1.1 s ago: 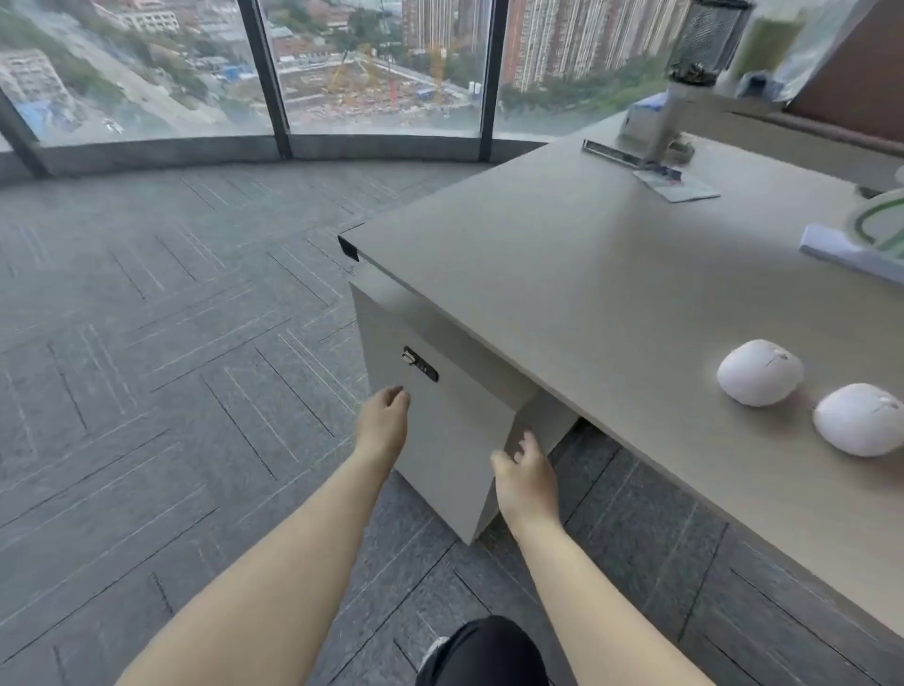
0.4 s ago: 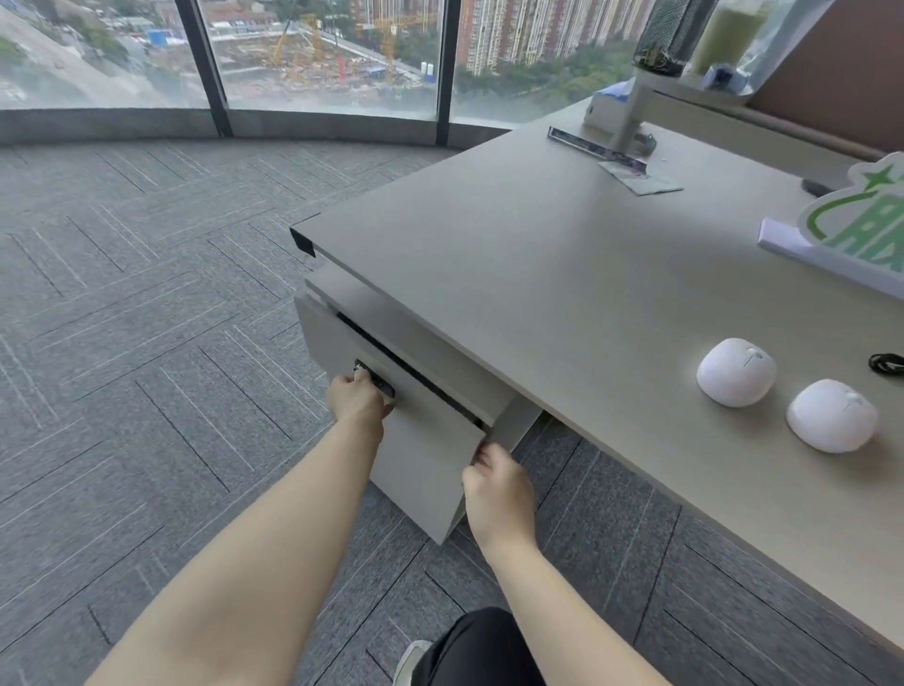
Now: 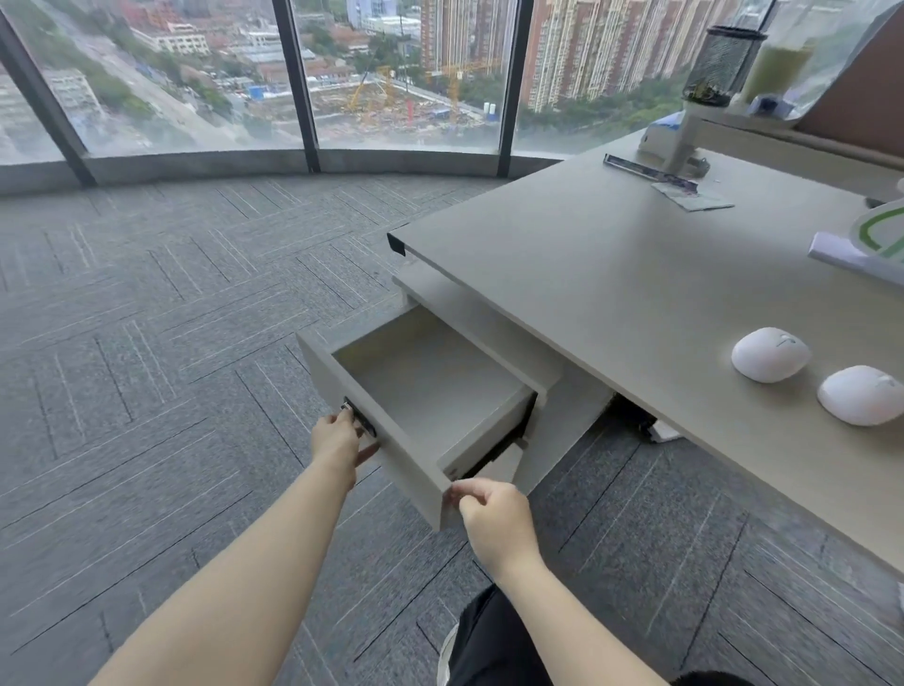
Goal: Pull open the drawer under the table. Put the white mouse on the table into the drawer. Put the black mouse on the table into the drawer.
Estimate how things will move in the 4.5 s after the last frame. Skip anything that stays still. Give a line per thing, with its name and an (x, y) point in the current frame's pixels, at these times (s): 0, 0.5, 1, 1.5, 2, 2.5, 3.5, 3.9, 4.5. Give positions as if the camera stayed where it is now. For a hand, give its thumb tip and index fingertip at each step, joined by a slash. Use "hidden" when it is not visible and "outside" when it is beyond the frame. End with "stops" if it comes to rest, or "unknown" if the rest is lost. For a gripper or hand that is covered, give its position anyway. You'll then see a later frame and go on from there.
grey cabinet drawer: (417, 403) (370, 450) (377, 425) stops
white wireless mouse: (770, 355) (770, 355) (770, 355) (780, 354) (697, 316) (354, 394) (371, 404) stops
white wireless mouse: (862, 395) (862, 395) (862, 395) (854, 387) (821, 363) (427, 389) (440, 412) stops
left hand: (351, 413)/(357, 413) (247, 477)/(261, 473) (409, 370)/(413, 351) (778, 372)/(770, 327) (710, 339)/(696, 279) (363, 409)/(337, 380) (607, 308)/(616, 295) outside outside
right hand: (467, 503)/(443, 494) (356, 604)/(328, 594) (572, 432)/(552, 409) (829, 385)/(849, 353) (813, 383)/(817, 337) (427, 402)/(427, 370) (664, 327)/(646, 313) outside outside

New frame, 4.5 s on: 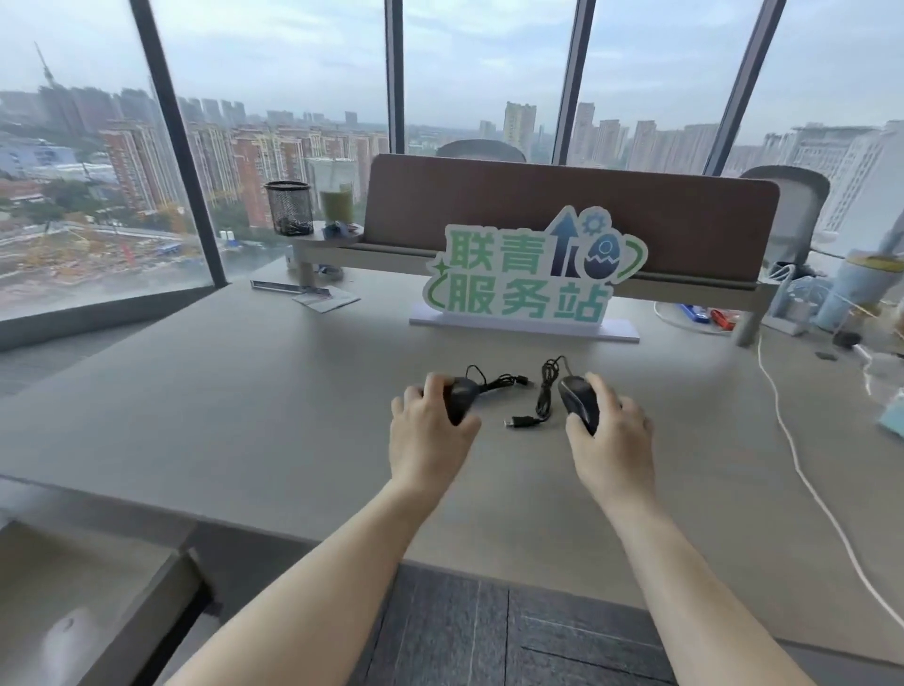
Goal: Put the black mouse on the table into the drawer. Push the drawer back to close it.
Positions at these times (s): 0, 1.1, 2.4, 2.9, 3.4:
grey cabinet drawer: (85, 608) (85, 608) outside outside (25, 582)
black wired mouse: (456, 400) outside outside outside hidden
black wired mouse: (581, 403) outside outside outside hidden
left hand: (468, 414)/(451, 385) outside outside outside (55, 612)/(39, 586)
right hand: (574, 419)/(589, 380) outside outside outside (134, 607)/(205, 560)

